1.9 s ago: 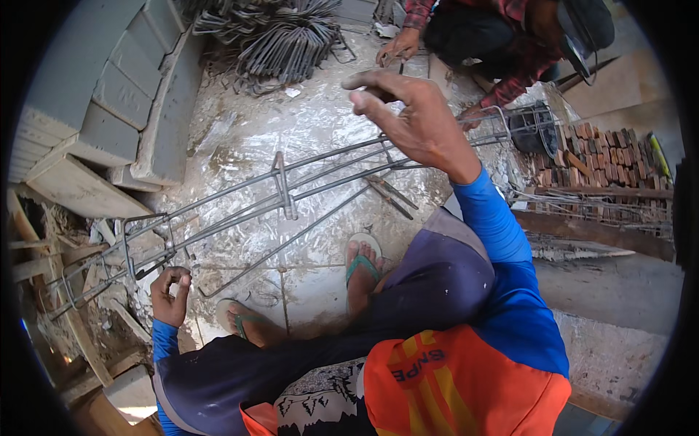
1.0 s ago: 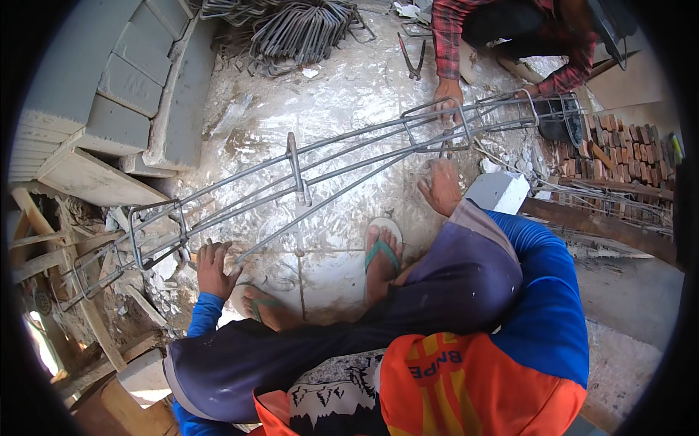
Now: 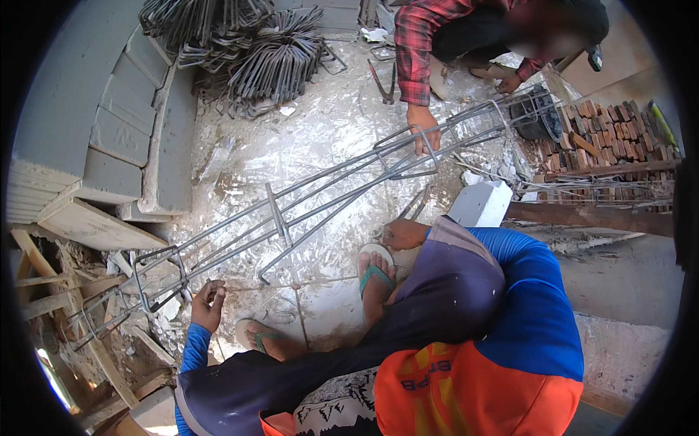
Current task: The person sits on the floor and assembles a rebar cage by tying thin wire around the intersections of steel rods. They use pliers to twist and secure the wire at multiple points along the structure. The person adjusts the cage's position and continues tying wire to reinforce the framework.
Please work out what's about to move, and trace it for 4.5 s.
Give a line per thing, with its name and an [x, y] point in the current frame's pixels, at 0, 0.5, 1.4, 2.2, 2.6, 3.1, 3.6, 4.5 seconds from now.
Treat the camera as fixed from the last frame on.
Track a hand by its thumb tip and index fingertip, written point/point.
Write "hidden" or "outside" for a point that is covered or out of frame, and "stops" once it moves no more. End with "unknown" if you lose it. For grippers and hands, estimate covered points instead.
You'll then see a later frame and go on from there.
short hooked steel rod: [268, 220] [268, 220] [331, 202] [399, 184] [407, 163] [421, 100] stops
left hand: [222, 290]/[222, 285] [222, 289]/[221, 283] [229, 270]/[226, 261] [315, 253]/[315, 245] [340, 226]/[338, 218] [298, 287]/[307, 271] [229, 294]/[233, 282] [229, 293]/[232, 282]
right hand: [383, 245]/[390, 242] [362, 257]/[363, 250] [408, 165]/[421, 159] [323, 179]/[323, 160] [309, 198]/[302, 177] [309, 230]/[303, 214] [323, 264]/[314, 258] [334, 261]/[326, 253]

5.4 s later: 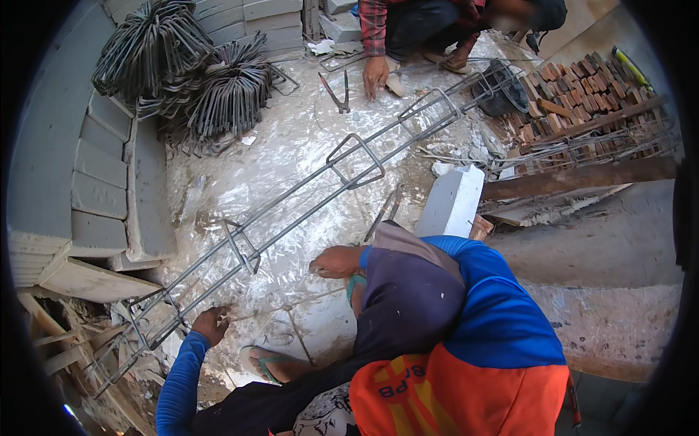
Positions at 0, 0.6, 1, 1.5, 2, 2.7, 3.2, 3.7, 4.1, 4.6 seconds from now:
steel tying pliers: [388, 208] [388, 208] [388, 208] [388, 208] [388, 208] [404, 213] [397, 227] [216, 280] [203, 327] [235, 301]
left hand: [229, 321]/[227, 310] [230, 320]/[229, 310] [240, 319]/[239, 306] [243, 318]/[242, 305] [243, 313]/[243, 300] [261, 321]/[264, 311] [300, 306]/[305, 293] [248, 262]/[274, 239] [227, 331]/[252, 340] [259, 322]/[254, 305]
right hand: [319, 275]/[311, 268] [319, 275]/[311, 268] [319, 275]/[310, 267] [318, 298]/[310, 290] [382, 204]/[384, 200] [390, 228]/[403, 216] [388, 245]/[403, 220] [271, 295]/[234, 237] [226, 141]/[207, 94] outside

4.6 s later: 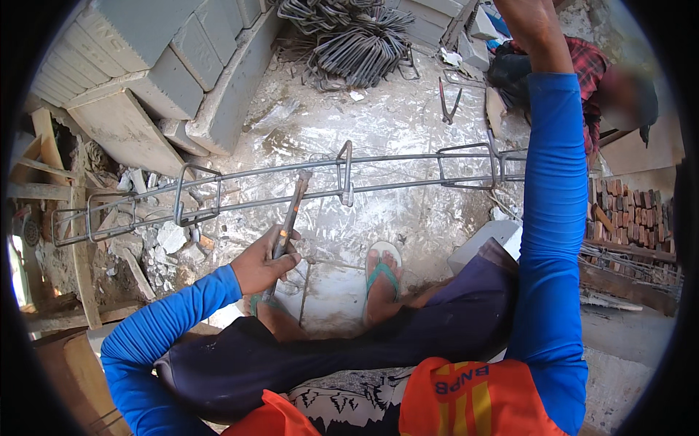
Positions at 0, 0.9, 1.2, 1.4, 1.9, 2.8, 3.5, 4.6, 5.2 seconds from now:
steel tying pliers: [288, 226] [294, 216] [294, 215] [294, 215] [294, 213] [298, 211] [300, 213] [299, 250] [299, 250]
long rebar cage with stirrups: [352, 174] [352, 174] [352, 174] [352, 174] [352, 174] [352, 174] [352, 174] [352, 174] [378, 179]
bunch of long hooked steel rods: hidden [533, 151] [533, 151] [533, 151] [533, 151] [533, 151] [530, 161] [490, 168] [464, 174]
left hand: [298, 258]/[298, 240] [302, 241]/[306, 234] [303, 240]/[307, 233] [304, 240]/[308, 233] [303, 239]/[306, 233] [305, 240]/[308, 232] [307, 242]/[310, 237] [293, 234]/[296, 215] [341, 211]/[348, 185]
right hand: outside [497, 9]/[489, 9] [492, 10]/[483, 9] [491, 13]/[481, 10] [475, 33]/[468, 25] [502, 114]/[498, 103] [486, 166]/[474, 153] [501, 175]/[503, 166] [511, 184]/[507, 158]

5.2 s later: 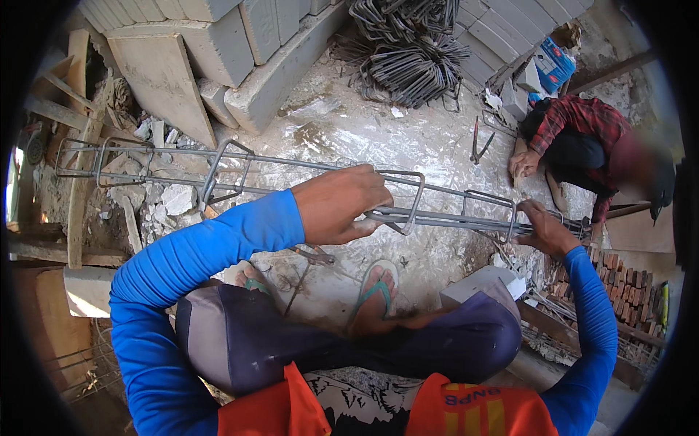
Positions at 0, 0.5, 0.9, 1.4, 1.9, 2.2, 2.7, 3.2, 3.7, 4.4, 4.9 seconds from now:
long rebar cage with stirrups: [400, 199] [265, 185] [226, 169] [229, 171] [234, 172] [237, 173] [234, 175] [237, 171] [245, 166] [319, 176] [248, 167]
bunch of long hooked steel rods: [502, 227] [272, 204] [281, 196] [267, 222] [202, 196] [177, 204] [193, 201] [169, 187] [168, 184] [252, 181] [193, 184]
left hand: [372, 225]/[386, 202] [250, 169]/[249, 159] [195, 181]/[211, 194] [195, 190]/[210, 185] [199, 171]/[227, 173] [154, 160]/[177, 159] [129, 187]/[135, 188] [107, 195]/[122, 177] [112, 152]/[123, 143] [98, 162]/[107, 153] [102, 159]/[117, 155]
right hand: [524, 240]/[526, 214] [372, 201]/[386, 189] [344, 191]/[361, 179] [343, 211]/[356, 201] [263, 185]/[281, 176] [314, 198]/[330, 188] [342, 204]/[368, 212] [287, 181]/[315, 183] [295, 185]/[312, 180] [244, 193]/[263, 183] [275, 197]/[282, 183]

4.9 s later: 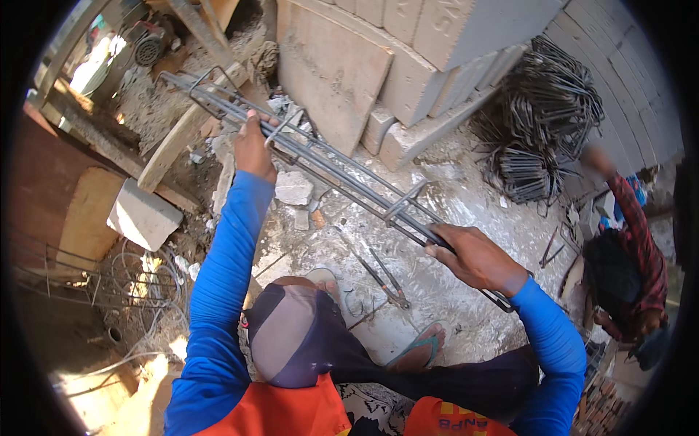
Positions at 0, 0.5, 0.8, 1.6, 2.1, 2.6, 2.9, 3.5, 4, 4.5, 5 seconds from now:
long rebar cage with stirrups: [404, 205] [396, 203] [404, 204] [407, 231] [475, 302] [469, 300] [448, 285] [416, 239] [419, 246] [410, 225] [406, 221]
bunch of long hooked steel rods: [377, 204] [370, 206] [380, 209] [387, 209] [394, 272] [385, 274] [372, 275] [398, 217] [407, 222] [400, 214] [396, 210]
left hand: [247, 114]/[264, 120] [239, 121]/[256, 126] [244, 118]/[262, 124] [293, 153]/[315, 165] [261, 166]/[264, 148] [247, 174]/[246, 156] [259, 182]/[279, 181] [315, 167]/[340, 176] [295, 162]/[317, 170] [294, 153]/[314, 151] [292, 155]/[302, 153]
right hand: [435, 246]/[436, 234] [466, 222]/[465, 209] [401, 211]/[406, 218] [436, 278]/[437, 267] [416, 289]/[422, 288] [411, 295]/[414, 291] [431, 300]/[433, 297] [449, 282]/[454, 277] [446, 285]/[451, 278] [443, 257]/[448, 249] [452, 256]/[451, 260]

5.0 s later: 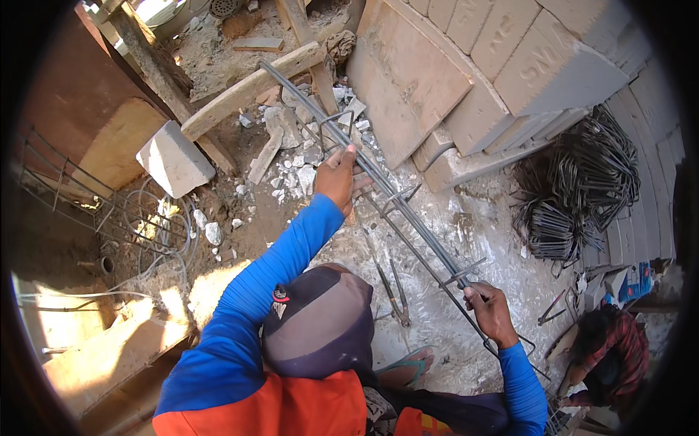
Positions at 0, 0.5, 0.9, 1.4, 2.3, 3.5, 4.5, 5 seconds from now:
long rebar cage with stirrups: [437, 245] [437, 253] [431, 257] [426, 266] [436, 274] [457, 291] stops
bunch of long hooked steel rods: [422, 230] [416, 235] [407, 244] [395, 270] [432, 270] stops
left hand: [351, 147]/[360, 148] [350, 150]/[358, 153] [332, 114]/[326, 105] [329, 126]/[321, 126] [316, 118]/[312, 98] [375, 214]/[409, 190] [433, 302]/[411, 294] [466, 311]/[478, 298]
right hand: [468, 291]/[464, 294] [478, 284]/[476, 281] [479, 289]/[478, 283] [480, 289]/[481, 283] [477, 288]/[493, 275] [460, 350]/[455, 348] [524, 365]/[521, 358] [490, 306]/[487, 278]

